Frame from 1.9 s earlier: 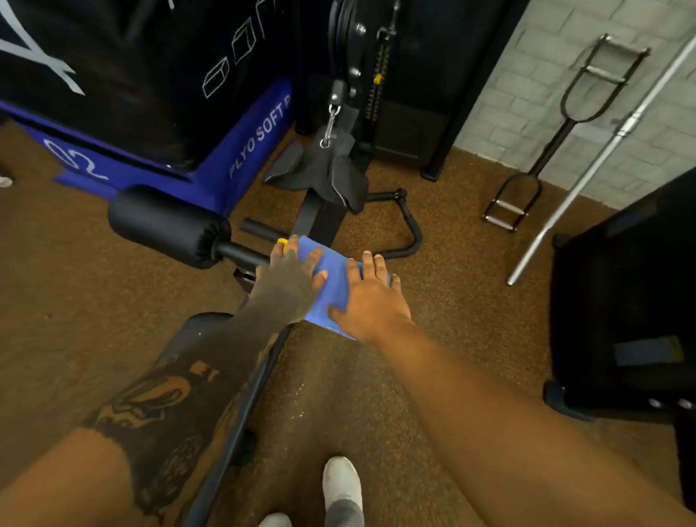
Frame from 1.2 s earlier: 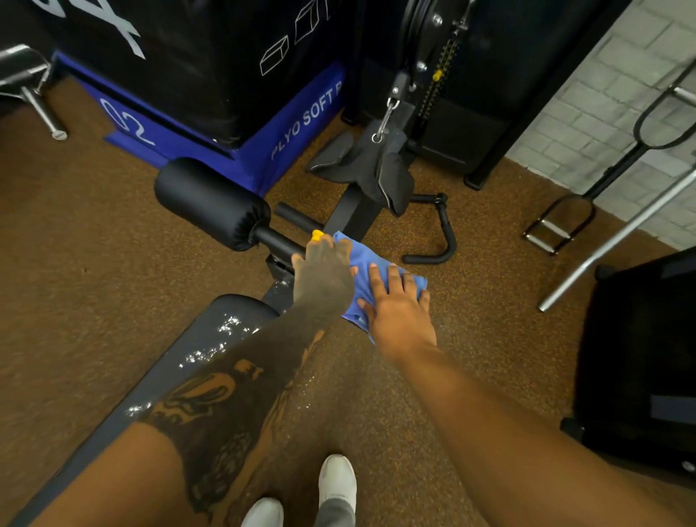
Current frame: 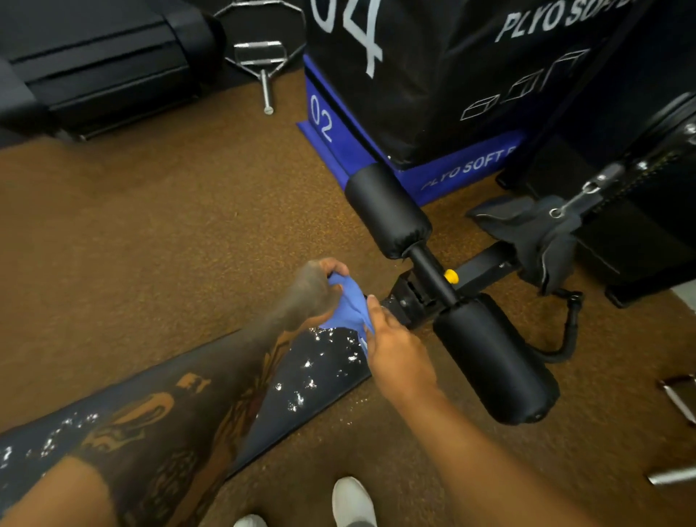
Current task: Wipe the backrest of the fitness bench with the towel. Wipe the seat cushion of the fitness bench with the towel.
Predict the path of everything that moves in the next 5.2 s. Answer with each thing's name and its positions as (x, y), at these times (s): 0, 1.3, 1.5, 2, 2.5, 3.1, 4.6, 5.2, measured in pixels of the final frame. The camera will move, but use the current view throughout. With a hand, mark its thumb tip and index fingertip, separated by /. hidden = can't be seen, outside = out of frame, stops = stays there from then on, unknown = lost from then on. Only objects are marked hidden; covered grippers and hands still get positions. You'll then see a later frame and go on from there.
blue towel: (350, 309) (324, 344) (351, 337) (350, 342) (354, 336) (365, 323) (309, 352) (319, 345)
left hand: (331, 289)/(346, 280) (267, 367)/(243, 342) stops
right hand: (362, 330)/(369, 291) (314, 356)/(308, 329) (344, 352)/(337, 323) (345, 352)/(336, 325) (340, 346)/(339, 321) (355, 321)/(357, 306) (299, 357)/(293, 336) (303, 352)/(299, 325)

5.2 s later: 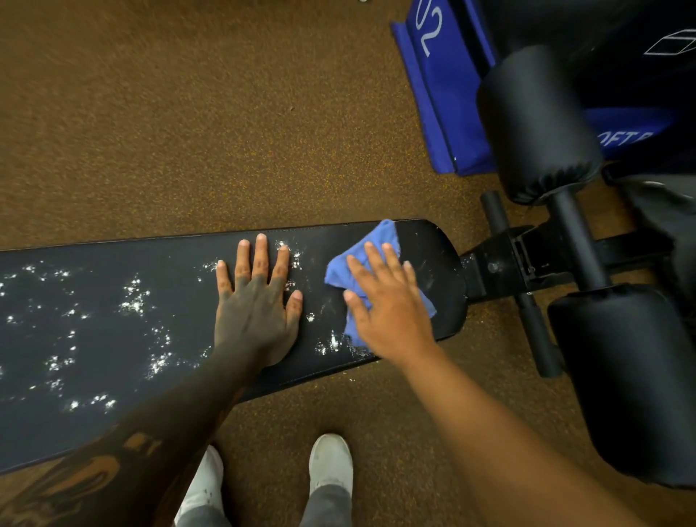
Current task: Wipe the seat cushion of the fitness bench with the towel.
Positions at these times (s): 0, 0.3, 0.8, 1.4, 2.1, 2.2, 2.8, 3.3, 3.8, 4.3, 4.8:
blue towel: (376, 283) (359, 268) (356, 278) (401, 272) (443, 285) (445, 269) (414, 258) (381, 245) (367, 249) (372, 267) (386, 297)
left hand: (297, 288)/(278, 244) (293, 291)/(276, 247) (281, 296)/(263, 252) (278, 295)/(261, 253) (278, 296)/(260, 255) (278, 297)/(261, 255) (279, 296)/(260, 253) (278, 295)/(260, 252) (275, 296)/(255, 254) (273, 294)/(253, 253) (269, 293)/(250, 253)
right hand: (354, 284)/(357, 249) (330, 262)/(339, 229) (332, 282)/(340, 256) (381, 269)/(392, 246) (439, 269)/(456, 254) (439, 252)/(456, 241) (391, 243)/(406, 226) (364, 230)/(375, 215) (345, 238)/(354, 222) (359, 259)/(366, 236) (370, 288)/(380, 263)

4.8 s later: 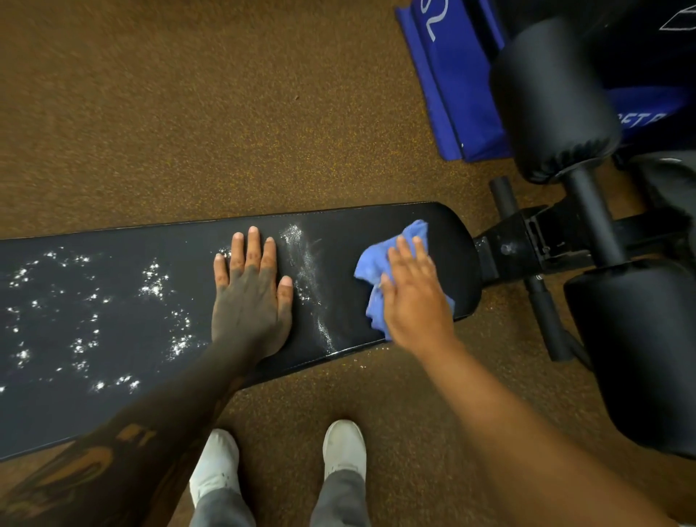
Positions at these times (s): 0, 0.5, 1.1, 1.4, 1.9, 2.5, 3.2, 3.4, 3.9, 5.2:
blue towel: (400, 279) (376, 293) (299, 267) (318, 266) (297, 249) (265, 244) (221, 255) (224, 295) (248, 301) (280, 331)
left hand: (286, 276)/(265, 237) (279, 274)/(264, 238) (264, 274)/(252, 240) (320, 269)/(305, 225) (330, 257)/(321, 217) (288, 242)/(281, 207) (248, 251)/(238, 217) (265, 297)/(259, 260) (271, 294)/(260, 257) (324, 325)/(307, 285)
right hand: (385, 270)/(393, 246) (365, 301)/(364, 270) (305, 251)/(306, 221) (366, 243)/(373, 208) (353, 256)/(366, 214) (351, 256)/(365, 215) (360, 252)/(366, 214) (364, 249)/(367, 214) (384, 243)/(382, 211) (378, 251)/(385, 213)

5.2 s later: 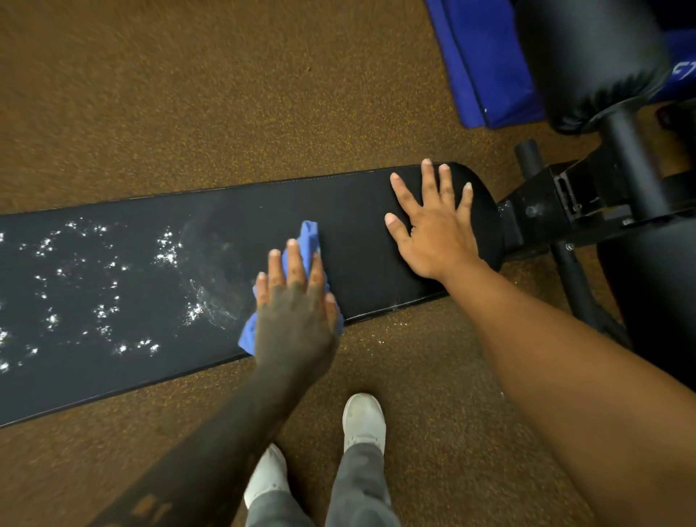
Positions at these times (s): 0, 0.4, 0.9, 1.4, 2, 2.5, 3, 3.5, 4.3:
blue towel: (291, 296) (293, 262) (365, 303) (345, 272) (284, 247) (219, 263) (212, 245) (265, 257) (247, 235)
left hand: (335, 290)/(318, 250) (322, 263)/(307, 221) (393, 328)/(419, 290) (379, 261)/(375, 224) (296, 226)/(275, 187) (236, 252)/(218, 217) (225, 219)/(217, 186) (288, 249)/(278, 205) (121, 258)/(95, 221)
right hand: (391, 215)/(399, 175) (400, 211)/(403, 173) (412, 205)/(416, 169) (414, 206)/(417, 171) (412, 206)/(416, 171) (413, 207)/(418, 172) (412, 206)/(419, 171) (412, 205)/(419, 171) (198, 244)/(219, 207)

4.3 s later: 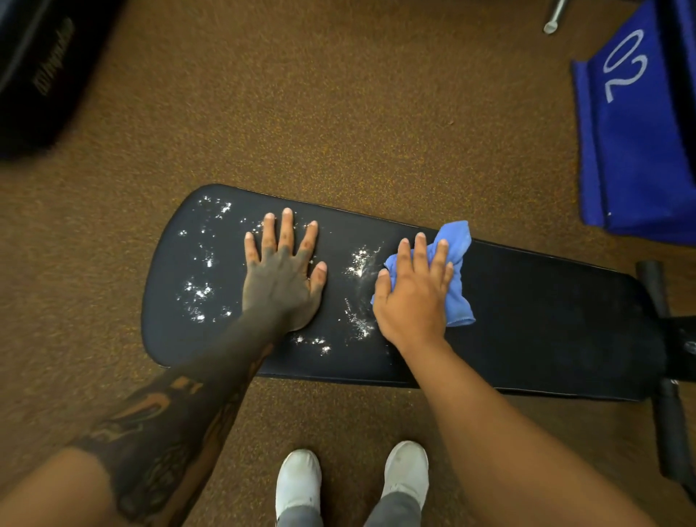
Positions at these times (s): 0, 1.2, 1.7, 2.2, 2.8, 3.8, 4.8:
blue towel: (431, 277) (398, 235) (409, 250) (404, 296) (400, 327) (404, 296) (379, 262)
left hand: (322, 260)/(308, 220) (318, 260)/(304, 220) (313, 261)/(303, 220) (315, 261)/(304, 222) (316, 262)/(304, 223) (304, 267)/(297, 225) (285, 271)/(279, 227)
right hand: (387, 270)/(408, 242) (387, 240)/(399, 213) (381, 256)/(401, 224) (381, 300)/(402, 272) (379, 336)/(393, 306) (373, 289)/(404, 262) (366, 265)/(385, 238)

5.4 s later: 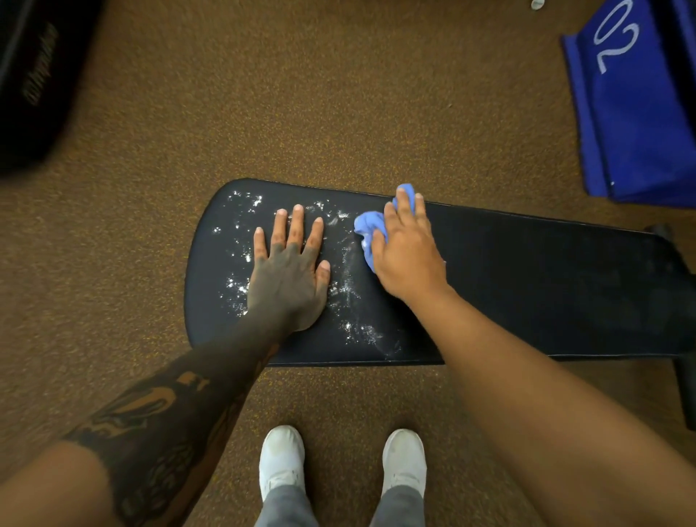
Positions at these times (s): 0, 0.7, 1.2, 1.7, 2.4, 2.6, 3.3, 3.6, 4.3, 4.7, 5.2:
blue towel: (389, 229) (353, 223) (341, 218) (352, 209) (334, 230) (333, 228) (311, 227) (266, 217) (264, 222) (231, 201) (214, 198)
left hand: (325, 259)/(312, 215) (319, 252)/(300, 213) (318, 252)/(295, 211) (310, 248)/(288, 209) (383, 258)/(362, 214) (375, 249)/(355, 206) (337, 226)/(335, 202) (287, 214)/(274, 195) (285, 224)/(283, 194) (243, 199)/(232, 175) (217, 191)/(207, 171)
right hand: (380, 229)/(395, 204) (341, 237)/(349, 205) (325, 224)/(335, 192) (329, 212)/(344, 186) (406, 236)/(416, 202) (394, 240)/(415, 203) stops

